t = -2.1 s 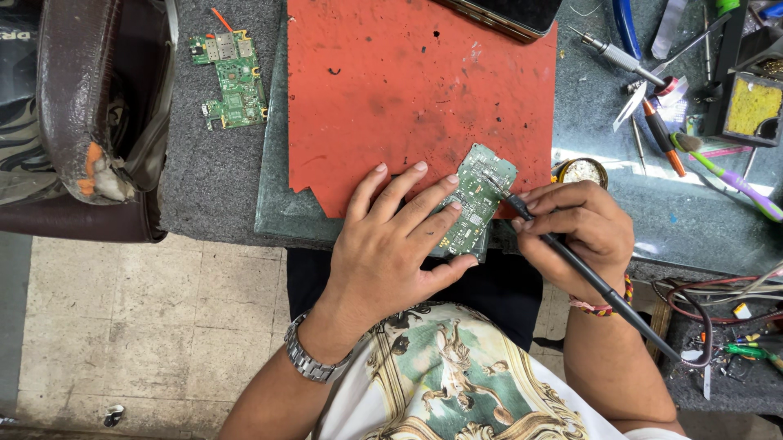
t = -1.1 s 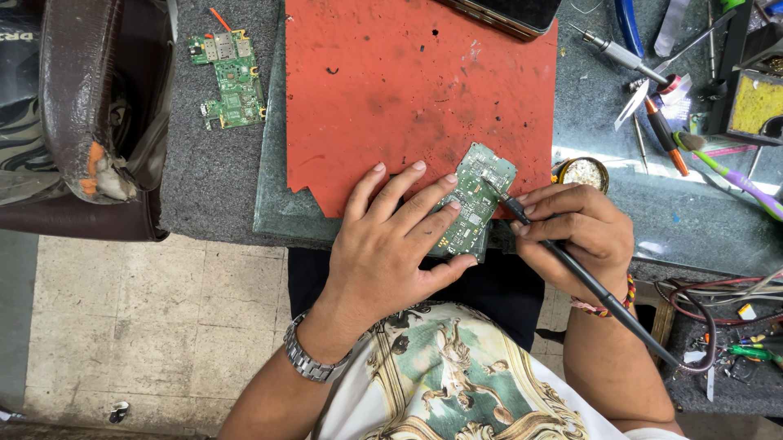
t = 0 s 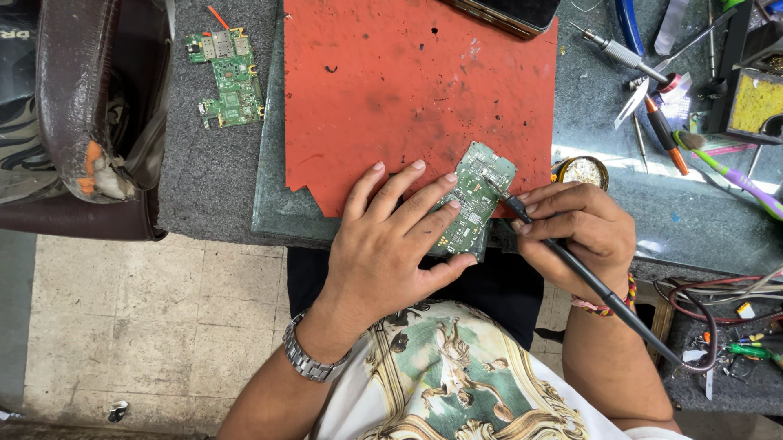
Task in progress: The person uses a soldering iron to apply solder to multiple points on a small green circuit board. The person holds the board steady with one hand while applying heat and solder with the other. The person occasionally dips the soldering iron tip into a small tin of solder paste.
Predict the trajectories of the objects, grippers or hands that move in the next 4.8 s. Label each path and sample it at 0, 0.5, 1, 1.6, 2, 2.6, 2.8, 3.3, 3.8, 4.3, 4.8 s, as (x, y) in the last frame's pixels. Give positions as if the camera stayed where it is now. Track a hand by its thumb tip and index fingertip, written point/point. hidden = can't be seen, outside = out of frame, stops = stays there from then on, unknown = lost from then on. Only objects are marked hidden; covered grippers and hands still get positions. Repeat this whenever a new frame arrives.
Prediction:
black soldering iron: (581, 270) (592, 276) (592, 276) (593, 277) (595, 278) (594, 288) stops
right hand: (519, 228)/(533, 227) (527, 230)/(543, 233) (524, 231)/(539, 232) (525, 233)/(541, 234) (527, 231)/(542, 234) (524, 242)/(542, 249) (522, 243)/(538, 249) stops

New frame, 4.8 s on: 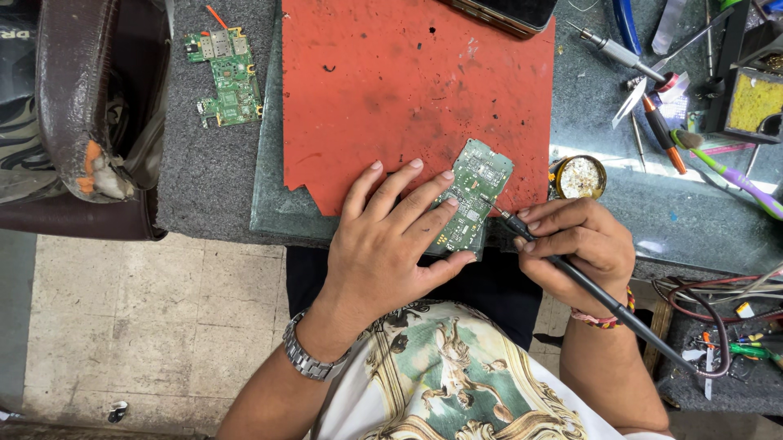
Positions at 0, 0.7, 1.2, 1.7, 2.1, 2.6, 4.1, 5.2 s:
black soldering iron: (591, 286) (569, 277) (577, 277) (576, 277) (581, 273) (571, 273) (561, 268) (573, 267)
left hand: (468, 255)/(448, 206) (468, 256)/(448, 207) (468, 256)/(448, 207) (468, 256)/(448, 205) (468, 256)/(448, 205) (468, 257)/(448, 206) (468, 255)/(446, 206) (465, 245)/(444, 175)
right hand: (518, 244)/(535, 245) (504, 243)/(518, 239) (511, 241)/(529, 239) (510, 239)/(527, 237) (513, 235)/(531, 234) (503, 236)/(518, 233) (496, 230)/(508, 228) (507, 230)/(525, 230)

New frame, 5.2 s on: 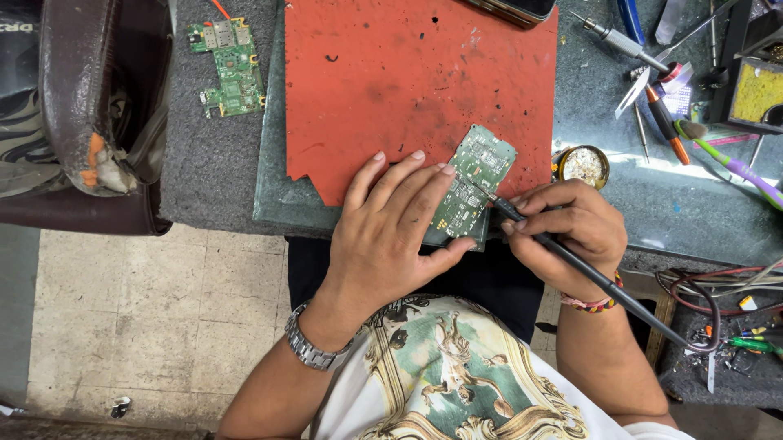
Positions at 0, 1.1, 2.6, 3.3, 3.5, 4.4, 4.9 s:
black soldering iron: (575, 262) (553, 258) (554, 260) (553, 260) (552, 260) (580, 272) (577, 274)
right hand: (509, 225)/(526, 225) (489, 232)/(499, 228) (492, 234)/(502, 229) (489, 232)/(500, 230) (489, 234)/(500, 229) (505, 241)/(520, 240) (504, 247)/(513, 244)

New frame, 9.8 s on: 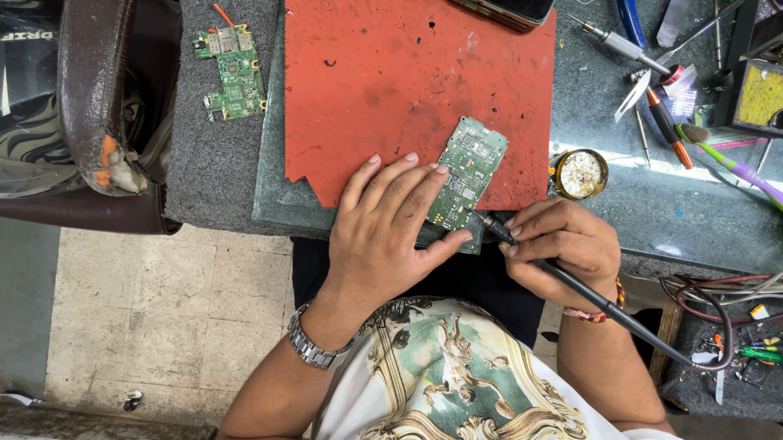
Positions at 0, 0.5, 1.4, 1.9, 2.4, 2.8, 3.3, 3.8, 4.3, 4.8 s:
black soldering iron: (579, 287) (596, 280) (631, 267) (636, 267) (646, 264) (622, 287) (576, 291) stops
right hand: (505, 253)/(517, 251) (522, 248)/(539, 250) (586, 208)/(600, 217) (593, 204)/(605, 217) (595, 200)/(612, 212) (557, 242)/(572, 244) (506, 259)/(518, 257) (505, 255)/(517, 252) stops

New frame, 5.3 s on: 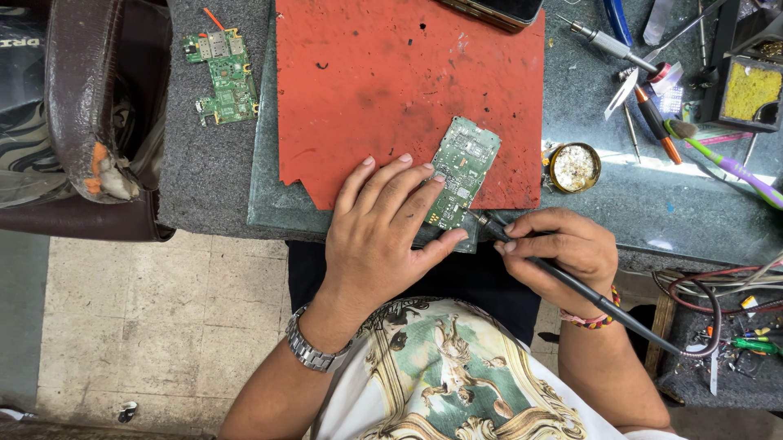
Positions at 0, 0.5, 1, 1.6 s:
left hand: (460, 233)/(438, 183) (460, 233)/(436, 183) (456, 231)/(434, 187) (453, 239)/(434, 198)
right hand: (501, 250)/(514, 244) (504, 250)/(518, 246) (519, 241)/(533, 242) (508, 260)/(521, 257)

